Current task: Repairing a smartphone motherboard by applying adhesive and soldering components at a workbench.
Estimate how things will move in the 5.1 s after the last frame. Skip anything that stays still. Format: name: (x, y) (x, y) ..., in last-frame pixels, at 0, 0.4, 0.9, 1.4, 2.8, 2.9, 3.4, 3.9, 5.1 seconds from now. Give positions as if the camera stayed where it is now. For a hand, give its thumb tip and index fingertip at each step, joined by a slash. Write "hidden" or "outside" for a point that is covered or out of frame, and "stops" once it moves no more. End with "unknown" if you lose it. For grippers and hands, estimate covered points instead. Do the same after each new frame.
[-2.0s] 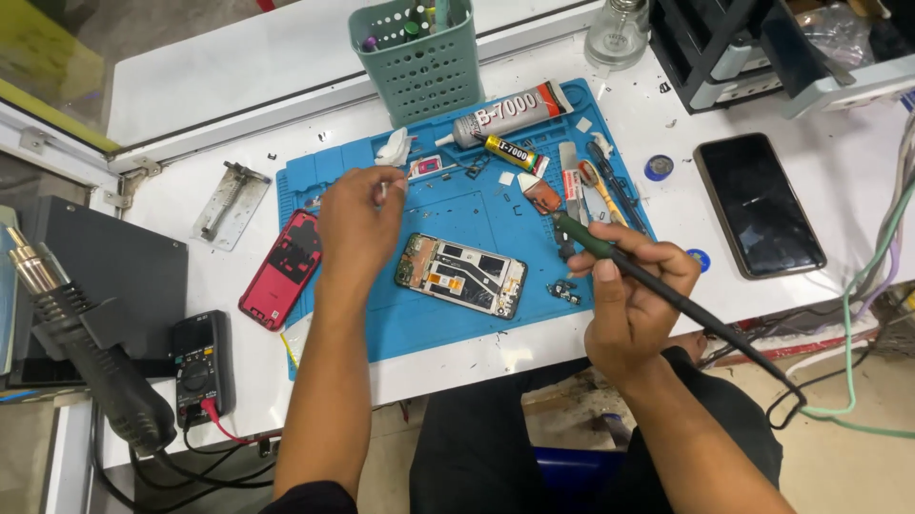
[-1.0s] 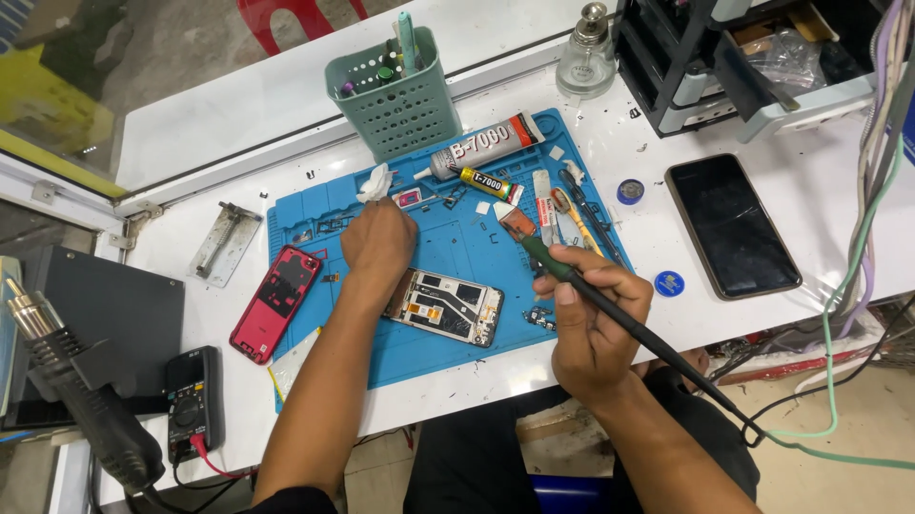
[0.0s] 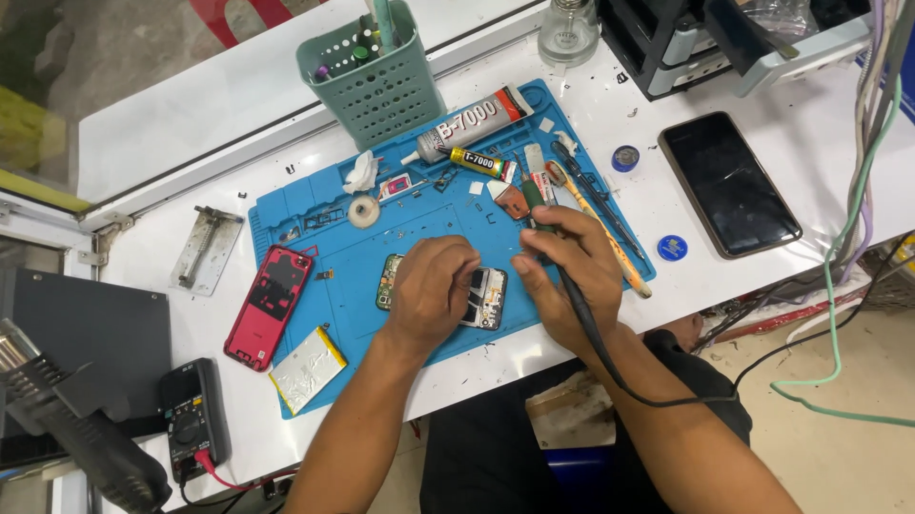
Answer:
green and black soldering iron: (555, 250) (546, 246) (525, 243) (522, 248) (564, 259) (561, 262) (548, 280) stops
thin solder wire: hidden hidden hidden hidden (458, 256) (493, 260) (492, 274) hidden hidden
left hand: (478, 256)/(478, 250) (475, 263)/(476, 257) (447, 261)/(445, 251) (420, 262)/(414, 252) (449, 263)/(440, 242) (480, 269)/(473, 247) (470, 257)/(479, 271) (475, 265)/(482, 255) (496, 265)/(500, 259)
right hand: (521, 258)/(525, 232) (526, 250)/(518, 242) (505, 252)/(502, 245) (504, 257)/(501, 240) (542, 262)/(537, 264) (542, 265)/(537, 267) (526, 276)/(524, 280) (534, 269)/(528, 273) (528, 269)/(526, 272)

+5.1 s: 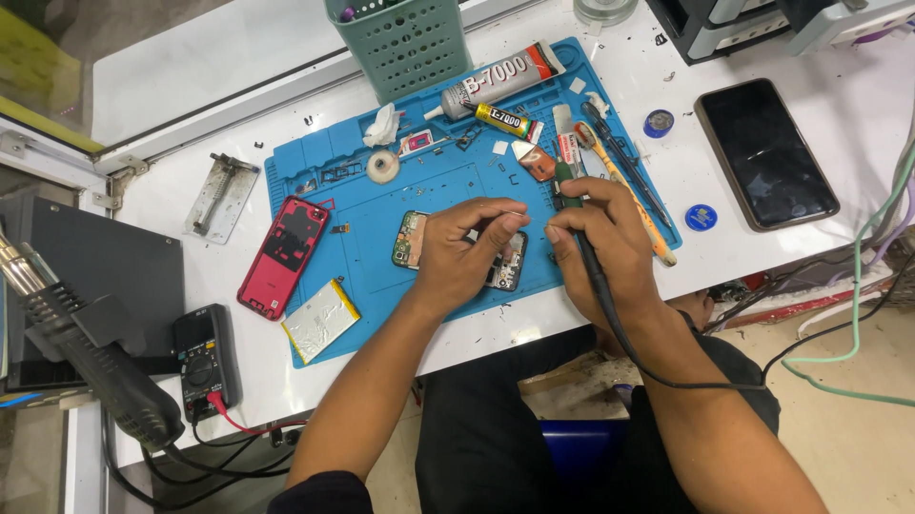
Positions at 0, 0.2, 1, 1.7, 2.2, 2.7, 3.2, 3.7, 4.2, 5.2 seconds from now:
green and black soldering iron: (576, 228) (570, 229) (613, 229) (602, 230) stops
left hand: (521, 216)/(525, 211) (517, 213)/(523, 215) (499, 227)/(500, 234) (502, 233)/(505, 240) stops
right hand: (556, 219)/(552, 224) (551, 221)/(547, 226) (603, 224)/(629, 197) (584, 229)/(595, 215) (579, 226)/(590, 216) stops

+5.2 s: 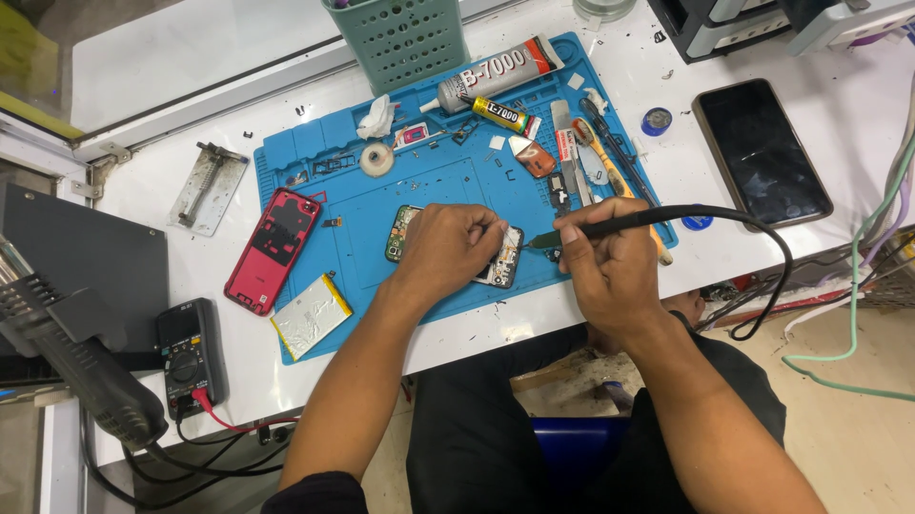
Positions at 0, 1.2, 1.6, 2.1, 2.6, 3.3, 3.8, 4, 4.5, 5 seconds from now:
green and black soldering iron: (596, 227) (596, 228) (596, 228) (597, 229) (598, 229) (598, 230) (597, 239) (596, 241) (596, 246) (598, 253)
opened smartphone chassis: (495, 256) (495, 256) (495, 256) (495, 256) (495, 256) (495, 256) (495, 256) (495, 256) (495, 256) (464, 251)
left hand: (498, 229)/(499, 239) (499, 227)/(499, 239) (500, 226)/(500, 238) (500, 226)/(500, 238) (500, 227)/(500, 238) (501, 227)/(501, 238) (487, 212)/(486, 225) (471, 204)/(470, 219) (458, 204)/(455, 221) (437, 200)/(434, 221)
right hand: (576, 226)/(587, 219) (575, 225)/(587, 219) (575, 226)/(587, 219) (574, 226)/(586, 219) (575, 225)/(587, 219) (576, 228)/(587, 224) (570, 236)/(584, 232) (567, 238)/(582, 235) (565, 243)/(580, 240) (566, 248)/(581, 249)

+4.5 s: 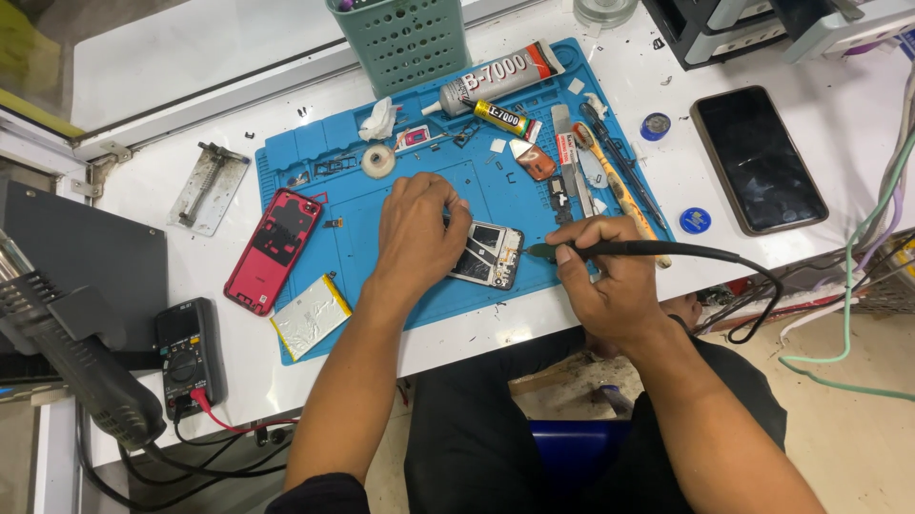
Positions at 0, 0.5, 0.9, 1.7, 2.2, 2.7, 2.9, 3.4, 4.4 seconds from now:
green and black soldering iron: (596, 248) (599, 255) (606, 251) (643, 236) (622, 242) (586, 269) (582, 266) (583, 266) (550, 249)
opened smartphone chassis: (476, 253) (469, 251) (462, 250) (459, 275) (457, 275) (463, 285) (464, 287) (483, 289) (495, 290)
left hand: (459, 206)/(456, 223) (439, 202)/(436, 222) (425, 208)/(422, 229) (409, 277)/(407, 289) (410, 270)/(408, 287) (418, 278)/(416, 299) (421, 274)/(421, 298) (455, 310)/(457, 329) (450, 207)/(457, 209)
right hand: (566, 245)/(580, 243) (567, 250)/(581, 252) (579, 245)/(598, 246) (624, 224)/(653, 227) (598, 233)/(608, 232) (564, 253)/(573, 248) (557, 255)/(571, 250) (555, 253)/(571, 249) (521, 238)/(533, 232)

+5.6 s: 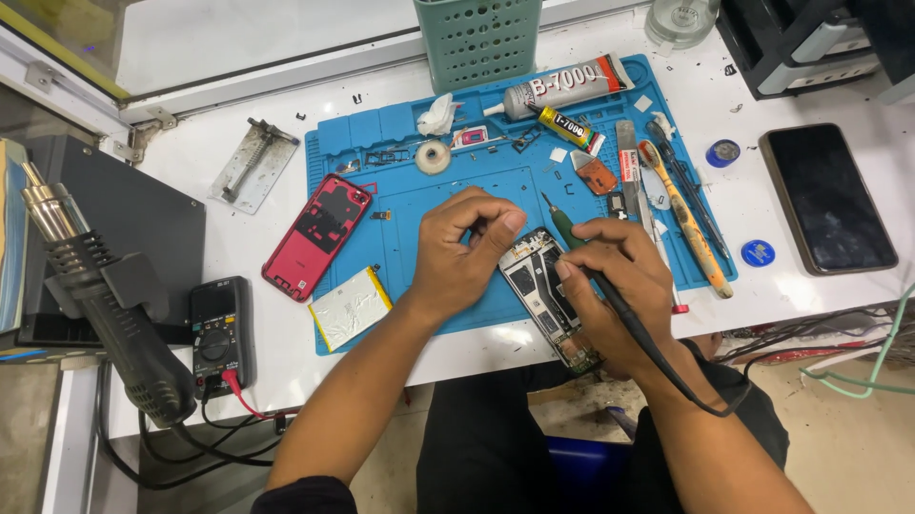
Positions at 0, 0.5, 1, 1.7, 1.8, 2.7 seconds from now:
thin solder wire: (526, 228) (505, 223) stops
left hand: (520, 211)/(523, 214) (497, 204)/(497, 213) (491, 209)/(495, 213) stops
right hand: (568, 256)/(565, 258) (584, 273)/(598, 268) (574, 273)/(585, 272) (571, 274)/(579, 268) stops

